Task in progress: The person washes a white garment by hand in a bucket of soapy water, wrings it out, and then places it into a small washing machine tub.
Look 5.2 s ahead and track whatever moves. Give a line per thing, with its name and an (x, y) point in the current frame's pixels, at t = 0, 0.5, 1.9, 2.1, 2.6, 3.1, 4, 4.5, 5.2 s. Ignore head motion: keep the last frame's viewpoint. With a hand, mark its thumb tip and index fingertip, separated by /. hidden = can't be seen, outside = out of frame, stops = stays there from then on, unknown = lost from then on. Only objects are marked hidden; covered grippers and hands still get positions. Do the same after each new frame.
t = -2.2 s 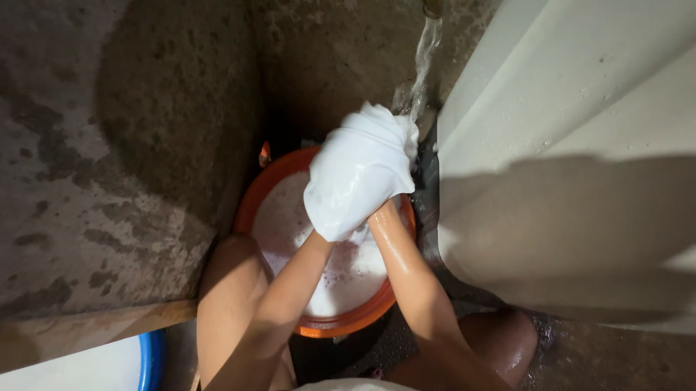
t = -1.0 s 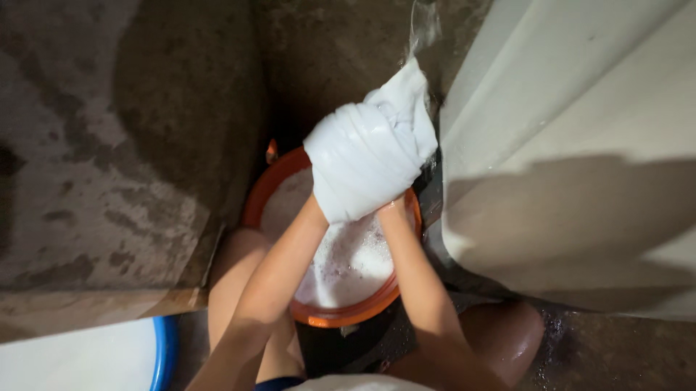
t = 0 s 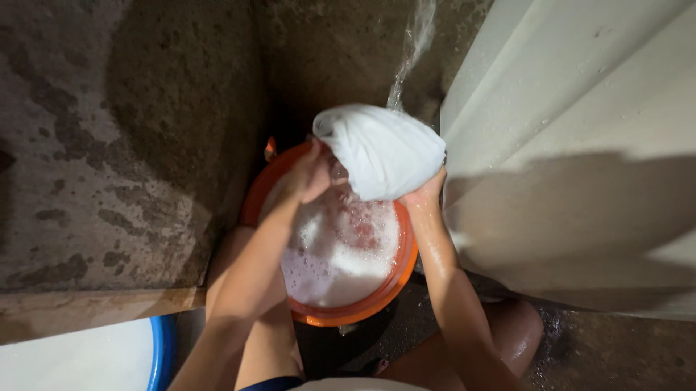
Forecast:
white garment: (381, 150) (359, 171) (350, 204) (355, 195) (346, 144) (335, 138) (365, 125) (365, 84) (333, 124)
left hand: (312, 137)/(339, 141) (316, 127)/(352, 127) (380, 169)/(365, 162) (377, 151)/(367, 152) (312, 92)/(318, 90) (315, 81)/(322, 86) (336, 101)/(304, 81) (327, 45)/(313, 28) (293, 55)/(289, 54)
right hand: (432, 147)/(414, 131) (415, 165)/(399, 153) (326, 252)/(326, 234) (332, 234)/(336, 209) (397, 167)/(383, 156) (397, 151)/(365, 149) (391, 110)/(377, 95) (373, 67)/(382, 58) (372, 139)/(369, 131)

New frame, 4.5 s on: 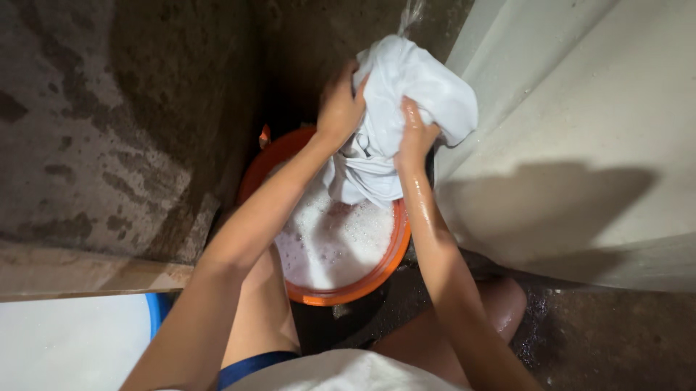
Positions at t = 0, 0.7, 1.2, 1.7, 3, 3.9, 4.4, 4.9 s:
white garment: (397, 114) (361, 148) (306, 157) (311, 154) (370, 156) (336, 148) (334, 129) (345, 156)
left hand: (367, 76)/(355, 61) (335, 82)/(330, 81) (300, 46)/(296, 53) (290, 57)/(288, 67) (399, 165)/(385, 153) (303, 80)/(294, 80) (294, 65)/(284, 72) (352, 35)/(366, 44)
right hand: (406, 100)/(414, 93) (396, 166)/(394, 159) (340, 247)/(340, 260) (357, 177)/(361, 165) (393, 53)/(398, 54) (400, 24)/(422, 10) (426, 23)/(436, 26) (343, 108)/(376, 33)

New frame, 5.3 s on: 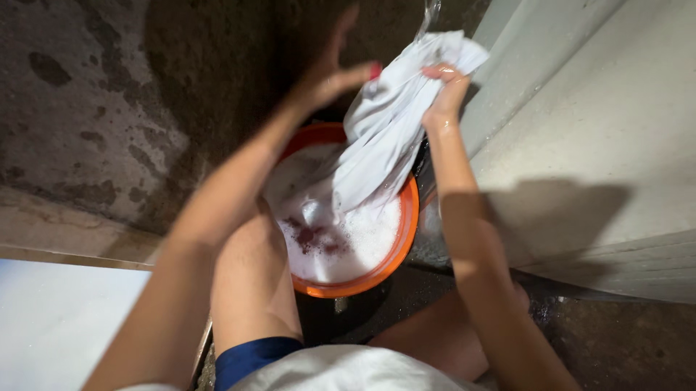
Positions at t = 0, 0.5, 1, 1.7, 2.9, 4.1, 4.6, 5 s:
white garment: (386, 125) (390, 142) (390, 107) (372, 160) (360, 176) (358, 205) (361, 186) (356, 206)
left hand: (379, 72)/(359, 6) (417, 115)/(413, 86) (414, 93)/(418, 77) (338, 163)/(358, 159) (330, 155)/(327, 134) (386, 188)/(387, 168) (386, 161)/(376, 158) (379, 186)/(362, 177)
right hand: (430, 74)/(429, 72) (401, 78)/(419, 44) (341, 185)/(392, 176) (370, 155)/(393, 146) (419, 200)/(411, 186) (337, 251)/(325, 239) (329, 227)/(331, 215) (315, 239)/(306, 225)

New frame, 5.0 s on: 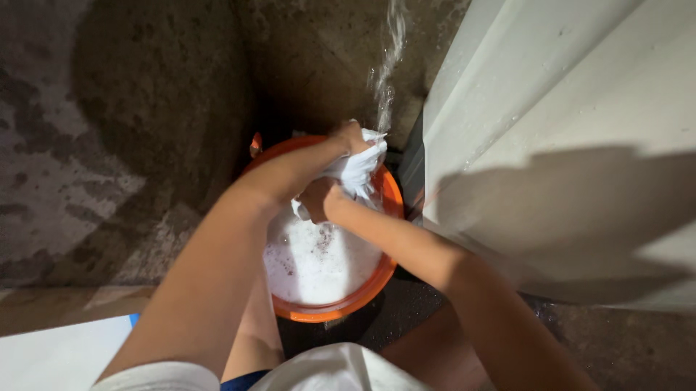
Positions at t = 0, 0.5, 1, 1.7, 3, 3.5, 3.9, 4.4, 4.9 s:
white garment: (353, 172) (319, 149) (322, 177) (321, 181) (338, 231) (355, 161) (347, 139) (354, 132) (355, 103)
left hand: (375, 146)/(355, 138) (304, 124)/(327, 127) (290, 126)/(318, 116) (237, 153)/(263, 133) (376, 185)/(377, 192) (376, 113)/(380, 112) (339, 66)/(350, 68) (316, 111)/(343, 101) (297, 130)/(323, 102)
right hand: (315, 215)/(303, 201) (311, 236)/(295, 221) (370, 220)/(323, 211) (367, 201)/(360, 193) (315, 286)/(311, 285) (341, 210)/(335, 207) (354, 166)/(376, 149) (393, 69)/(399, 63) (401, 37)/(420, 25)

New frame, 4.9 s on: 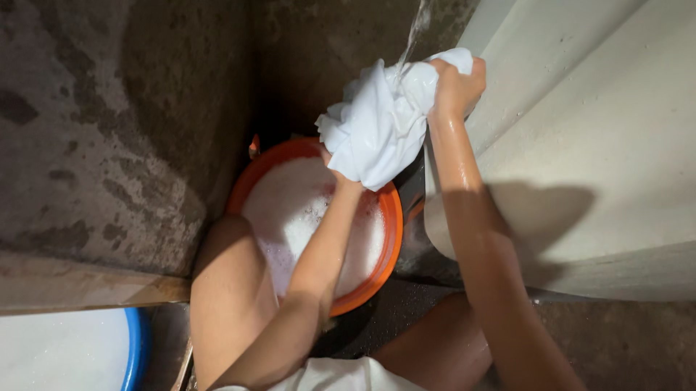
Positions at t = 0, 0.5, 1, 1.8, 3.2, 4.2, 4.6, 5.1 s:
white garment: (381, 119) (378, 111) (376, 164) (367, 203) (383, 178) (387, 172) (375, 201) (372, 209)
left hand: (318, 137)/(347, 115) (322, 128)/(357, 109) (338, 120)/(368, 121) (359, 158)/(385, 164) (368, 153)/(386, 151) (389, 133)/(412, 136) (398, 166)/(404, 176) (402, 173)/(406, 180)
right hand: (437, 63)/(455, 56) (435, 59)/(453, 53) (388, 196)/(409, 174) (353, 266)/(345, 249) (425, 141)/(441, 145) (374, 219)/(384, 217) (333, 276)/(320, 267) (323, 259)/(310, 249)

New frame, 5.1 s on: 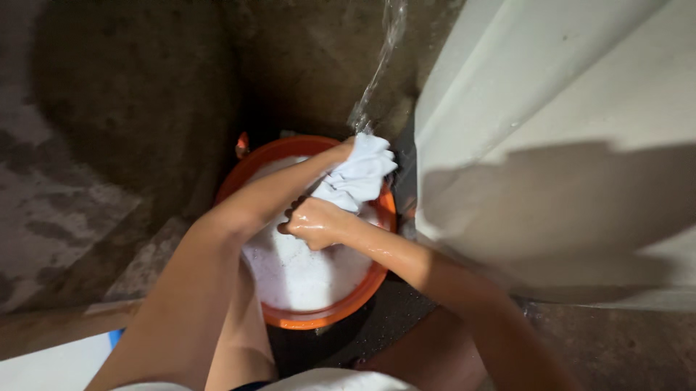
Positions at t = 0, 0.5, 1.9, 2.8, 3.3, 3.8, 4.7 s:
white garment: (353, 177) (342, 146) (350, 189) (346, 149) (328, 133) (309, 105) (350, 120)
left hand: (380, 133)/(386, 140) (294, 146)/(323, 140) (386, 163)/(376, 160) (326, 79)/(340, 81) (325, 69)/(339, 73) (274, 41)/(291, 42) (316, 82)/(329, 90)
right hand: (310, 237)/(296, 230) (382, 100)/(390, 99) (287, 245)/(292, 242) (370, 211)/(395, 188) (374, 167)/(331, 150) (360, 124)/(337, 104) (394, 95)/(406, 85)

